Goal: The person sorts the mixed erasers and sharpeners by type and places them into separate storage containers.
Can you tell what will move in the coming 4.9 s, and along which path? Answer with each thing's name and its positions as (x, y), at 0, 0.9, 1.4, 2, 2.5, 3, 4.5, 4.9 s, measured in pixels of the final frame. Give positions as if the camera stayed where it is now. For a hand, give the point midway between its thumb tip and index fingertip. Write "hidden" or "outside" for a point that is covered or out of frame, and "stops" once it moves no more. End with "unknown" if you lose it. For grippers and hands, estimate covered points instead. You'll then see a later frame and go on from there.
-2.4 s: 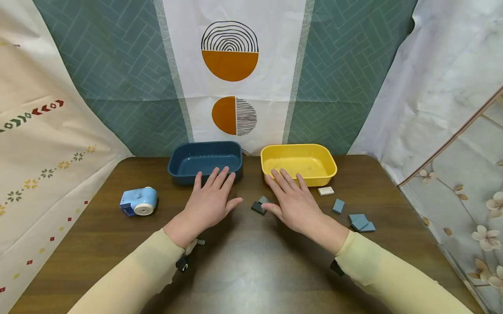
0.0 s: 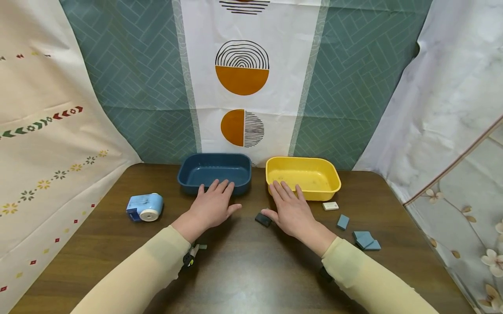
dark blue plastic bin: (215, 173) (224, 175) stops
right hand: (264, 199) (259, 200) (253, 199) (250, 198) stops

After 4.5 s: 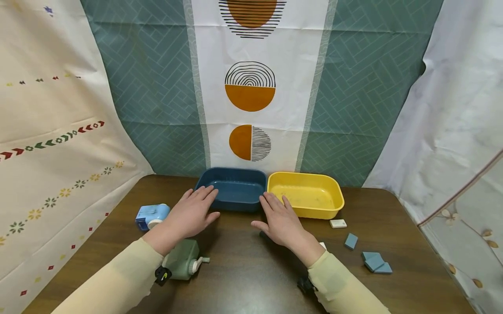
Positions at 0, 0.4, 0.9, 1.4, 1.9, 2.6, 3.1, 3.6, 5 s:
light blue pencil sharpener: (152, 216) (152, 216) (152, 216) (152, 216) (152, 216) (152, 216) (152, 216) (152, 216) (169, 216)
left hand: (214, 203) (204, 202) (197, 201) (190, 200) (179, 200) (167, 204) (165, 208) (162, 210) (157, 212)

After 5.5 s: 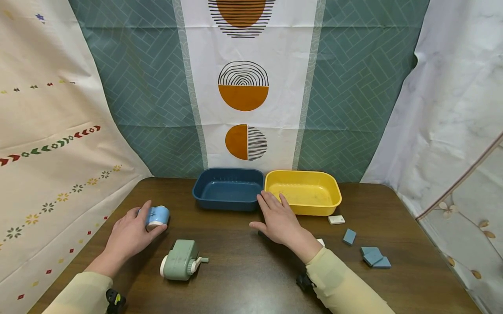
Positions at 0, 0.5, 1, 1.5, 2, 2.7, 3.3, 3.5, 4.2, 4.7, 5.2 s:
light blue pencil sharpener: (157, 216) (157, 216) (157, 216) (160, 215) (166, 212) (174, 203) (182, 194) (185, 190) (200, 181) (214, 177) (220, 177)
left hand: (154, 214) (155, 214) (156, 213) (157, 214) (164, 210) (172, 200) (179, 191) (182, 187) (198, 177) (212, 173) (219, 173)

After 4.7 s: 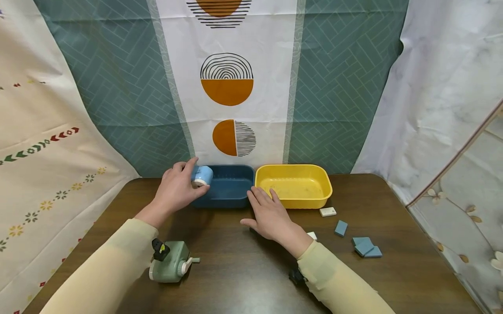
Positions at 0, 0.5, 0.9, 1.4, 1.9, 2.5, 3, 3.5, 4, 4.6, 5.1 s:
light blue pencil sharpener: (201, 176) (208, 175) (209, 177) (210, 179) (212, 181) (212, 183) (212, 184) (212, 183) (205, 186) stops
left hand: (199, 172) (206, 172) (207, 174) (207, 175) (210, 177) (210, 180) (210, 181) (208, 178) (205, 177) (203, 178) (198, 182)

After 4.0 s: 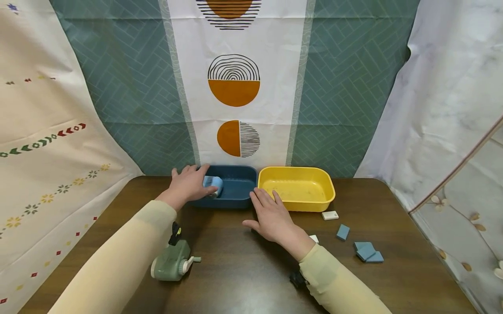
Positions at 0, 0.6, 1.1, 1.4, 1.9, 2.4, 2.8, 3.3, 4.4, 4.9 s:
left hand: (209, 176) (207, 178) (202, 182) (199, 187) (195, 197) (189, 207) (187, 215) (184, 228) (186, 248) (181, 254)

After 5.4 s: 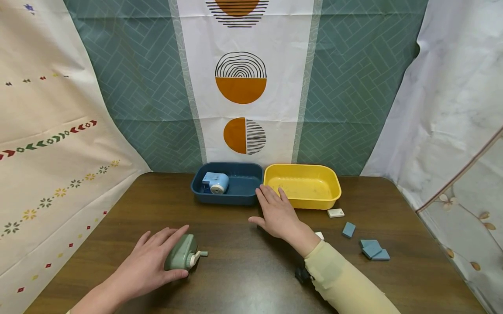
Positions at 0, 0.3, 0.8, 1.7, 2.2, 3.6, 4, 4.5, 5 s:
green hand-crank pencil sharpener: (181, 253) (181, 253) (181, 253) (182, 252) (181, 253) (184, 244) (185, 239) (189, 231) (195, 219)
left hand: (187, 250) (187, 250) (185, 250) (185, 250) (185, 249) (187, 240) (188, 235) (191, 227) (197, 216)

